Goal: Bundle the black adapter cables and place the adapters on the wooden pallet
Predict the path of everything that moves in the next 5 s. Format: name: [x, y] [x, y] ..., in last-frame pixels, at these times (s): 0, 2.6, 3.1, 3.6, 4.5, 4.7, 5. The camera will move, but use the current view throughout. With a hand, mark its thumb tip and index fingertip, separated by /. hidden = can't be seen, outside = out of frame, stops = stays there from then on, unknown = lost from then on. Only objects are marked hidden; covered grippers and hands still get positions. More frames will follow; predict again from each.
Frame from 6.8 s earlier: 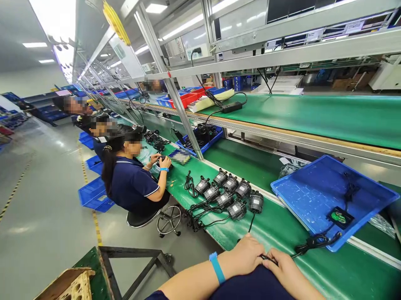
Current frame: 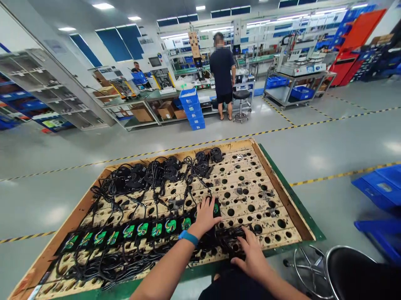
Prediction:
left hand: [221, 219]/[214, 198] outside outside outside outside outside unknown

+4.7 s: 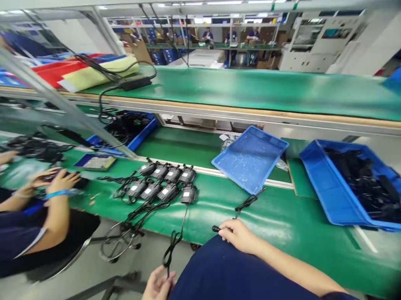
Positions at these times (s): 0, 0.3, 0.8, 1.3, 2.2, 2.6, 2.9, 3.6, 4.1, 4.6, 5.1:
left hand: [172, 271]/[163, 268] [176, 248]/[176, 247] [203, 232]/[208, 227] [208, 229]/[210, 223] [218, 233]/[211, 236] [216, 238]/[209, 240] [216, 240]/[208, 242] [214, 240]/[208, 240] [212, 236]/[206, 239] [211, 233]/[207, 236] [213, 242]/[199, 211]
right hand: [221, 232]/[222, 238] [217, 236]/[220, 237] [216, 235]/[215, 236] [221, 231]/[221, 237] [214, 233]/[222, 237] [210, 235]/[220, 242] [211, 236]/[221, 245] [211, 236]/[221, 242] [208, 239]/[219, 238] [208, 228]/[217, 242] [181, 201]/[179, 210]

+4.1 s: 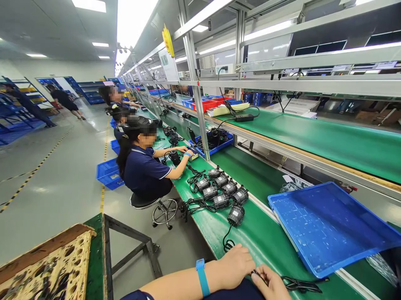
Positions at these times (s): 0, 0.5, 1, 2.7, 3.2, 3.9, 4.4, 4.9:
black pump unit with white label and cable: [236, 215] [236, 215] [236, 214] hidden outside outside outside outside
black adapter with green circuit board and cable: hidden hidden [247, 260] outside outside outside stops
left hand: [252, 275]/[246, 273] [254, 270]/[247, 270] [256, 282]/[249, 238] outside outside outside outside outside
right hand: [253, 273]/[259, 285] [255, 260]/[256, 286] [241, 216]/[238, 223] unknown

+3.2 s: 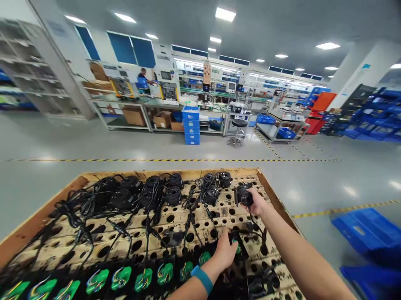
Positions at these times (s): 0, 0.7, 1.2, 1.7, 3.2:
black pump unit with white label and cable: [243, 196] [228, 193] [225, 189] [228, 191] [231, 192]
black adapter with green circuit board and cable: [236, 246] [227, 258] [227, 258] [227, 258] [240, 248]
left hand: [235, 241]/[231, 229] [220, 194]/[220, 196] [216, 195]/[216, 193] [220, 195]/[220, 189] [251, 255]/[243, 229]
right hand: [247, 190]/[243, 195] [225, 184]/[230, 186] [227, 194]/[230, 185] [231, 196]/[237, 183] [250, 206]/[255, 204]

